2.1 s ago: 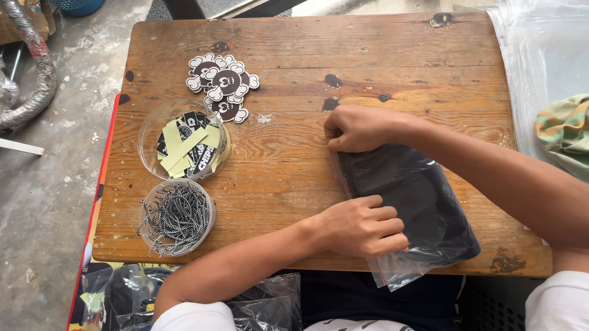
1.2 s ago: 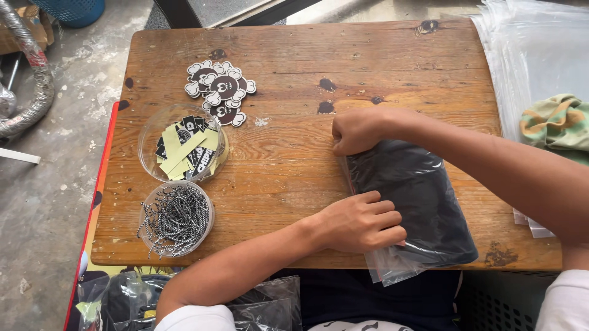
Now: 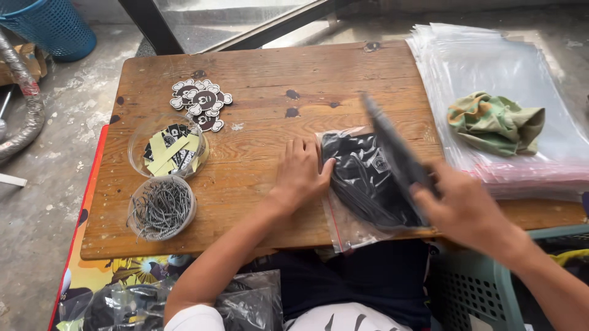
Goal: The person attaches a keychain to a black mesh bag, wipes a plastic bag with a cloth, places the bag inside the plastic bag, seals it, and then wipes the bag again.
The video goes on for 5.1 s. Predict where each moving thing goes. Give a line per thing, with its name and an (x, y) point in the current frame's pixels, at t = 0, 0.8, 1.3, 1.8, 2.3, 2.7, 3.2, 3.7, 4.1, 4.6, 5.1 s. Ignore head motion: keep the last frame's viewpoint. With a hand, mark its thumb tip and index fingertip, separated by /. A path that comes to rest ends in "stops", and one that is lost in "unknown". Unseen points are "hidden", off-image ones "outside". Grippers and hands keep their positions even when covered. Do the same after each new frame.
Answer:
black bag sealed in clear plastic: (377, 182) (201, 307) (257, 290) stops
black mesh bag with white label: hidden hidden hidden outside outside outside outside (499, 189) (360, 158) (354, 161) (358, 164)
green and orange cloth: (495, 124) (495, 124) (495, 124) (495, 124) (495, 124) (495, 124) (495, 124) (495, 124) (495, 124) (493, 116) (325, 102)
left hand: (334, 162)/(313, 151) outside outside (564, 319)/(574, 306) (494, 265)/(502, 249) (546, 287)/(543, 262) outside (443, 68)/(443, 79) (313, 130)/(300, 93) (328, 157)/(330, 126) (319, 155)/(316, 127)
right hand: (417, 192)/(417, 170) (307, 282)/(266, 256) (438, 278)/(413, 250) outside outside outside outside (579, 196)/(569, 176) (409, 161)/(423, 133) (499, 134)/(507, 121) (334, 112)/(314, 95)

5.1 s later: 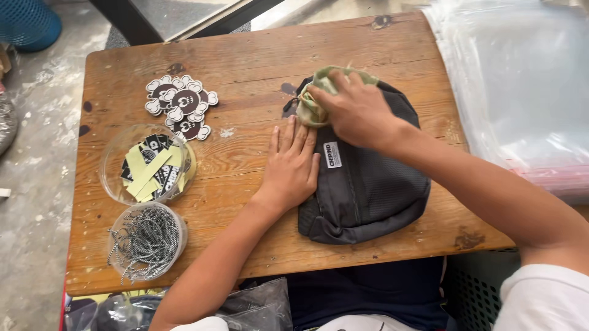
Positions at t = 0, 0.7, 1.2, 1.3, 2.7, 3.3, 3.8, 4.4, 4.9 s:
green and orange cloth: (324, 94) (349, 156) (394, 127) (406, 106) (366, 221) (346, 173) (336, 163) (375, 151) (382, 223)
left hand: (319, 157)/(314, 125) (327, 168)/(327, 128) (342, 184)/(347, 143) (342, 182)/(347, 143) (337, 180)/(351, 147) (326, 166)/(323, 129) (315, 160)/(315, 124) (311, 168)/(335, 131) (316, 167)/(342, 135)
right hand: (334, 108)/(311, 88) (350, 199)/(342, 166) (398, 150)/(386, 135) (409, 129)/(395, 111) (379, 232)/(371, 218) (356, 186)/(345, 179) (337, 185)/(323, 168) (385, 171)/(374, 149) (416, 248)/(391, 225)

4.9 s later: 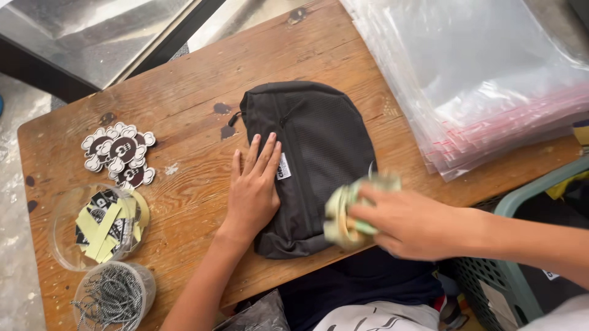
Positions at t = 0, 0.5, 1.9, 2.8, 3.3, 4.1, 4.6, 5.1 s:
black mesh bag with white label: (308, 165) (308, 165) (308, 170) (310, 171) (311, 172) (297, 114) (308, 166) (310, 171)
green and orange cloth: (352, 213) (393, 186) (373, 161) (331, 109) (323, 181) (405, 111) (339, 75) (264, 111)
left hand: (266, 181)/(280, 143) (369, 134)/(345, 143) (343, 125)/(333, 144) (283, 173)/(278, 141) (271, 174)/(269, 142) (242, 193)/(247, 179) (270, 171)/(262, 182) (263, 174)/(258, 155)
right hand: (378, 234)/(351, 217) (408, 191)/(398, 187) (384, 182)/(367, 158) (343, 114)/(331, 101) (345, 203)/(316, 202) (378, 101)/(383, 105) (342, 85)/(348, 69) (269, 140)/(256, 122)

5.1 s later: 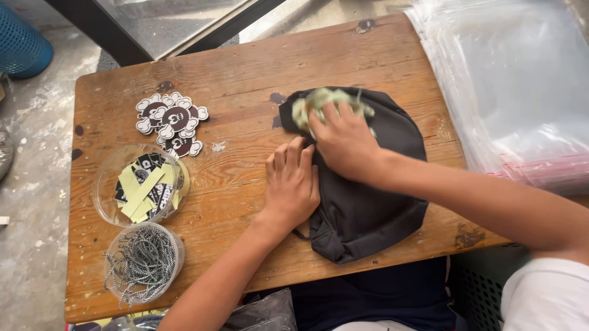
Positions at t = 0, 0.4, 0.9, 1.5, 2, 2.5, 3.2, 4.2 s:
green and orange cloth: (324, 107) (360, 229) (352, 202) (356, 108) (391, 212) (344, 223) (338, 208) (364, 216)
left hand: (313, 167)/(312, 148) (316, 170)/(314, 153) (336, 187)/(335, 148) (337, 187)/(340, 151) (337, 186)/(342, 151) (334, 184)/(339, 151) (322, 177)/(321, 142) (328, 181)/(337, 149)
right hand: (321, 136)/(314, 115) (385, 236)/(358, 228) (370, 224)/(350, 209) (372, 125)/(361, 105) (428, 227)/(397, 201) (362, 229)/(342, 216) (360, 234)/(338, 210) (384, 228)/(370, 209)

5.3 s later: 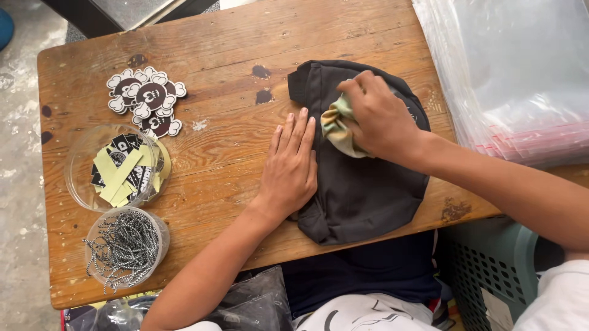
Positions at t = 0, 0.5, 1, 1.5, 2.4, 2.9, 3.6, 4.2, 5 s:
black mesh bag with white label: (361, 154) (361, 153) (364, 151) (358, 132) (307, 121) (278, 132) (294, 130) (292, 125) (345, 155)
green and orange cloth: (342, 125) (327, 109) (308, 163) (367, 122) (341, 129) (390, 137) (376, 130) (402, 93) outside
left hand: (312, 154)/(313, 117) (309, 161)/(312, 119) (268, 131)/(262, 111) (257, 136)/(254, 121) (321, 163)/(311, 162) (322, 156)/(319, 158) (342, 134)/(344, 140) (345, 146)/(346, 146) (304, 204)/(313, 195)
right hand: (344, 117)/(343, 89) (329, 117)/(325, 102) (309, 158)/(337, 147) (357, 106)/(358, 114) (338, 132)/(347, 113) (396, 151)/(394, 128) (367, 148)/(363, 132) (399, 109)/(396, 95) outside

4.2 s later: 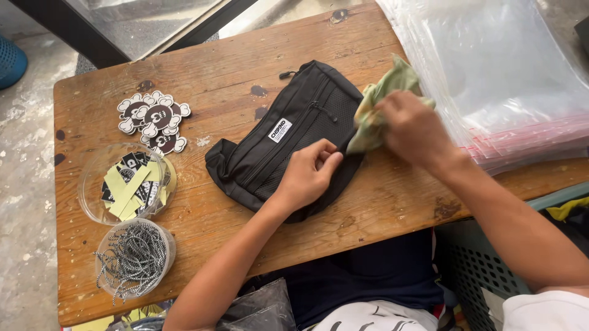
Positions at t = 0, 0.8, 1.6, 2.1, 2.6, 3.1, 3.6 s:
black mesh bag with white label: (287, 140) (338, 164) (299, 155) stops
green and orange cloth: (385, 106) (582, 50) (435, 144) hidden hidden hidden hidden
left hand: (338, 157)/(339, 156) (302, 213)/(311, 203) (162, 219)/(165, 213) (65, 258)/(74, 244) (32, 261)/(49, 245) (17, 262)/(32, 244) (38, 221)/(50, 208)
right hand: (385, 121)/(380, 108) (568, 63)/outside (263, 213)/(253, 196) (131, 237)/(118, 233) (116, 303)/(117, 293) (113, 302)/(110, 300) (61, 165)/(66, 161)

